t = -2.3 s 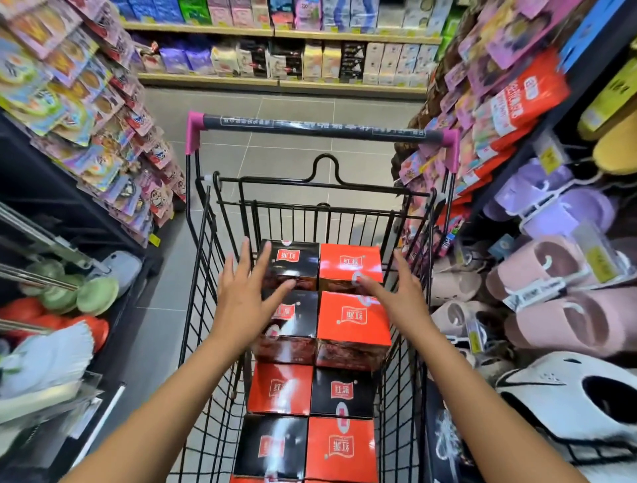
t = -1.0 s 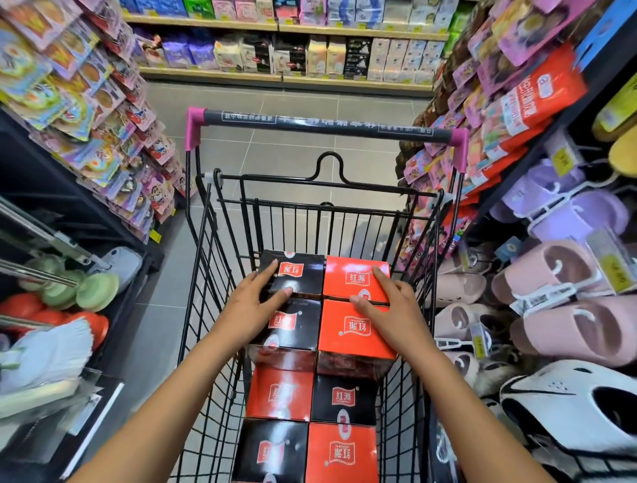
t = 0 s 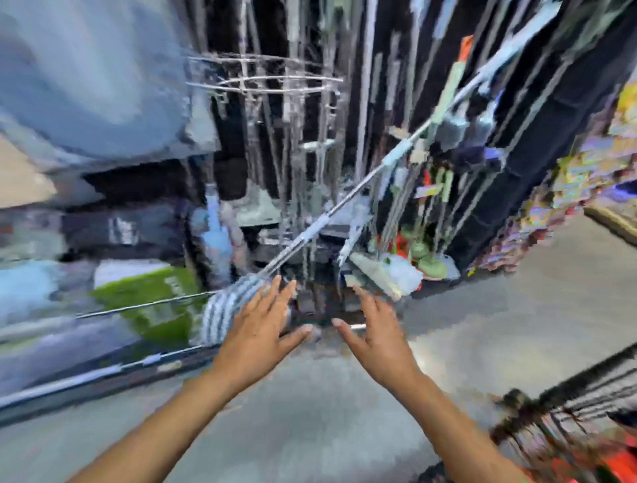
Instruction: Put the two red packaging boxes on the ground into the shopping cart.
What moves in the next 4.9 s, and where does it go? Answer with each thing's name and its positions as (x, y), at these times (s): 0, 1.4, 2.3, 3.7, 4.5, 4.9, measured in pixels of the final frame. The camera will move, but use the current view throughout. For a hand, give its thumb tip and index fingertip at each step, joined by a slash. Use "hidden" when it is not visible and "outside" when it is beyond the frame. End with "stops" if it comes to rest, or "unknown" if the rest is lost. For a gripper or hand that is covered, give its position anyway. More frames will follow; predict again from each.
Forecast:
left hand: (312, 327)/(293, 280) outside outside outside outside unknown
right hand: (332, 318)/(352, 284) outside outside outside outside unknown

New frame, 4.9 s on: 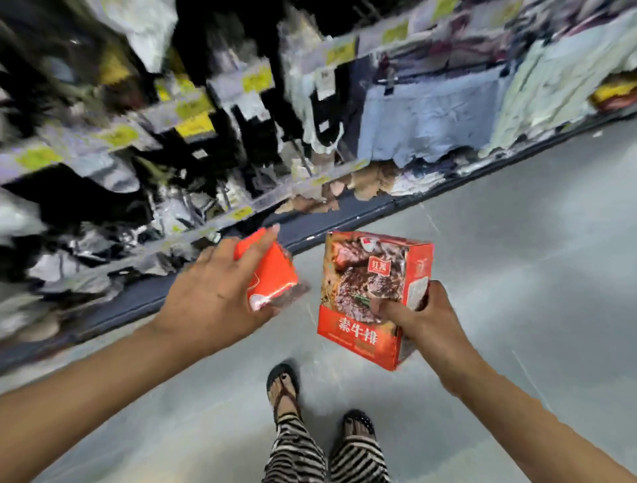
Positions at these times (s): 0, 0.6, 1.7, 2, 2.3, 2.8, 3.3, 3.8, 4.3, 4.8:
red packaging box: (374, 299) outside hidden hidden hidden outside hidden hidden outside outside

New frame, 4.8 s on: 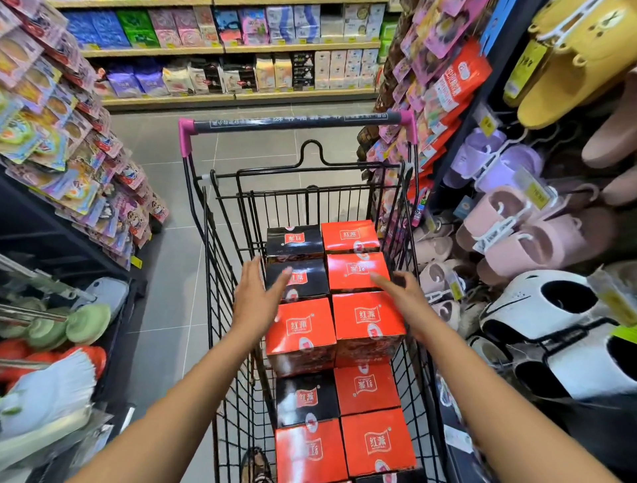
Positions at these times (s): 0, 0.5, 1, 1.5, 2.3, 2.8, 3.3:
left hand: (291, 268)/(260, 253) (283, 245)/(292, 256) (292, 247)/(261, 235) (289, 254)/(272, 239) (275, 284)/(260, 269) (290, 301)/(271, 277) (278, 300)/(251, 285)
right hand: (371, 275)/(386, 274) (348, 239)/(351, 244) (347, 250)/(357, 227) (349, 253)/(367, 226) (373, 278)/(383, 257) (362, 285)/(380, 265) (369, 293)/(395, 278)

